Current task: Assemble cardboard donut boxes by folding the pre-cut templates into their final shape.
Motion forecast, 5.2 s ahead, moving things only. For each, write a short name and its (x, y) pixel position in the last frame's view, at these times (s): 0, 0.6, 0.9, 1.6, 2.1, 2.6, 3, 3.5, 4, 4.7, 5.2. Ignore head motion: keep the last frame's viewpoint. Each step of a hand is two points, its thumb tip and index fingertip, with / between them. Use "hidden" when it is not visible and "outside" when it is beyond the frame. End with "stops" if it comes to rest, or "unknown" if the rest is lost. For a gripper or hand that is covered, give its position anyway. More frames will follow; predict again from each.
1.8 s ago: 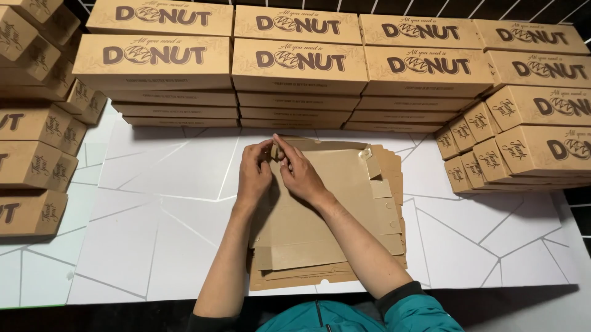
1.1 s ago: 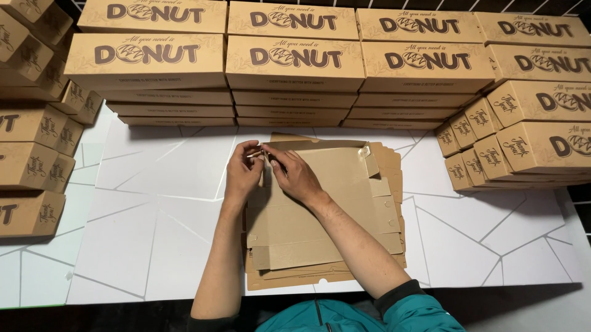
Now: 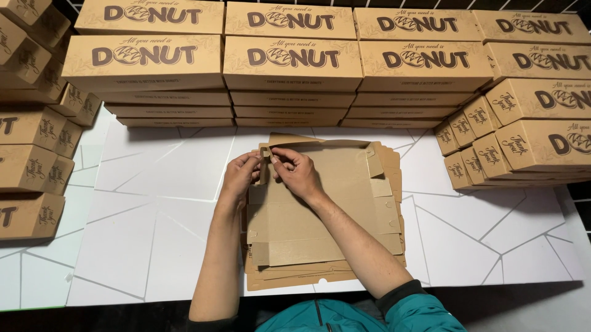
partly folded cardboard donut box: (319, 202) (319, 202) (320, 202) (321, 202) (321, 202) (324, 203) (325, 206) (333, 202) (330, 199) (323, 195) (321, 195)
left hand: (262, 158)/(265, 154) (269, 158)/(266, 151) (273, 158)/(267, 151) (267, 157)/(267, 154) (266, 156)/(266, 157) (273, 162)/(260, 145) (315, 208)/(316, 183) (353, 257)/(346, 249) (347, 248)/(369, 228) (396, 245)/(387, 240) (394, 251)/(390, 240)
right hand: (275, 163)/(273, 151) (274, 164)/(272, 150) (274, 165)/(269, 152) (271, 165)/(268, 161) (270, 166)/(269, 166) (311, 184)/(291, 178) (359, 266)/(357, 238) (381, 253)/(374, 243) (403, 242)/(414, 223) (404, 245)/(400, 227) (404, 245)/(399, 238)

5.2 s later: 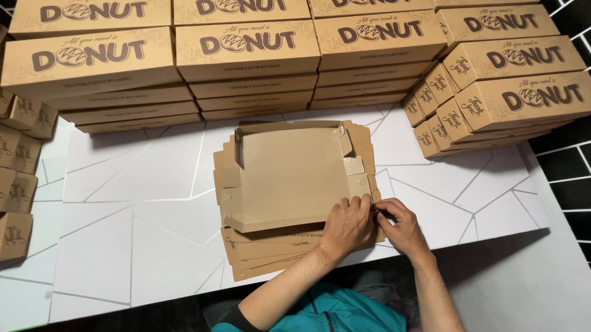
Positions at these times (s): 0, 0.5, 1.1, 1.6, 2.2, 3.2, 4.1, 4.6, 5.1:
left hand: (368, 220)/(363, 210) (356, 222)/(357, 212) (353, 222)/(355, 216) (359, 221)/(364, 203) (341, 220)/(349, 216) (345, 213)/(353, 190) (355, 207)/(352, 203) (351, 204)/(350, 191) (353, 200)/(351, 188)
right hand: (378, 214)/(372, 208) (377, 219)/(370, 213) (379, 216)/(368, 211) (372, 211)/(367, 198) (371, 214)/(363, 200) (364, 210)/(356, 194) (362, 201)/(358, 197) stops

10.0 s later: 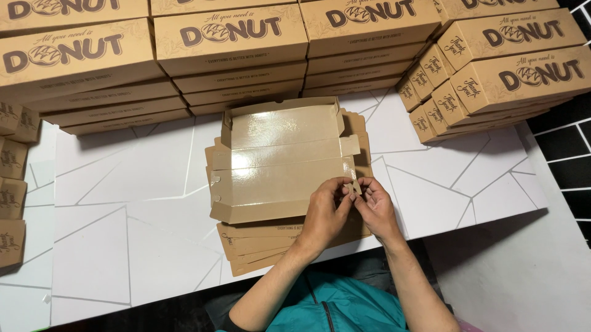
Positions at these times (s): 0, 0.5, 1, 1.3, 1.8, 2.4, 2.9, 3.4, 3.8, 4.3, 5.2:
partly folded cardboard donut box: (285, 160) (286, 159) (286, 158) (285, 158) (284, 161) (283, 157) (283, 160) (279, 162) (292, 161) (298, 160) (298, 156)
left hand: (352, 195)/(349, 180) (355, 199)/(351, 181) (354, 198)/(352, 179) (355, 199)/(353, 180) (350, 198)/(350, 182) (350, 196)/(348, 176) (347, 197)/(347, 174) (338, 206)/(339, 179) (239, 226)/(259, 194) (240, 210)/(226, 196) (248, 202)/(254, 201)
right hand: (349, 195)/(353, 182) (350, 194)/(353, 182) (350, 194)/(353, 182) (352, 193)/(355, 183) (353, 187)/(349, 184) (352, 193)/(348, 191) (350, 191)/(347, 184) (346, 190)/(344, 188) (359, 185)/(357, 189) (313, 205)/(314, 187) (259, 212)/(254, 207)

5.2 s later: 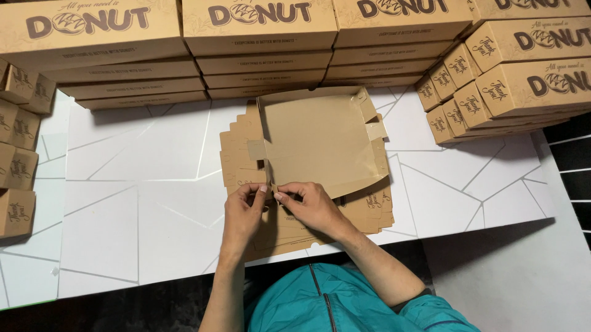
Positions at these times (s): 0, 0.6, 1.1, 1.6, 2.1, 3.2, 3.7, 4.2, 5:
left hand: (265, 187)/(271, 187) (271, 187)/(279, 191) (271, 186)/(280, 193) (271, 185)/(280, 188) (276, 192)/(274, 187) (279, 192)/(275, 185) (280, 191)/(276, 186) (281, 196)/(279, 188) (286, 194)/(280, 183)
right hand: (278, 197)/(272, 192) (285, 188)/(278, 187) (284, 192)/(276, 188) (286, 191)/(277, 184) (283, 192)/(277, 183) (285, 198)/(282, 188) (282, 197)/(283, 192) (285, 196)/(283, 194) (290, 196)/(286, 194)

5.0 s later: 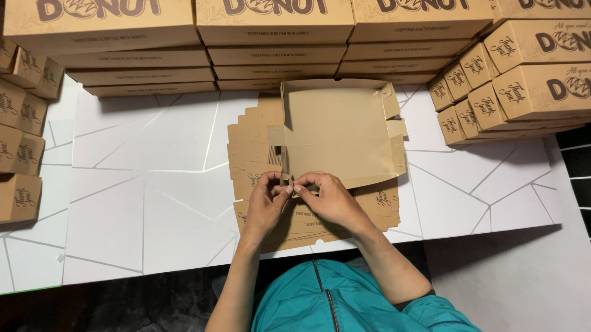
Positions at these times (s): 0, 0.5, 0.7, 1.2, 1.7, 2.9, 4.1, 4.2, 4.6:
left hand: (292, 189)/(286, 177) (290, 189)/(285, 177) (290, 189)/(285, 176) (287, 173)/(287, 176) (281, 173)/(288, 179) (280, 177)/(284, 176) (283, 175)/(282, 168) (283, 178)/(281, 169) (286, 170)/(288, 169)
right hand: (297, 191)/(293, 189) (296, 194)/(294, 189) (297, 193)/(293, 188) (293, 195)/(291, 190) (290, 181)/(286, 178) (293, 182)/(288, 177) (293, 181)/(280, 174) (297, 177)/(286, 167) (290, 187)/(285, 170)

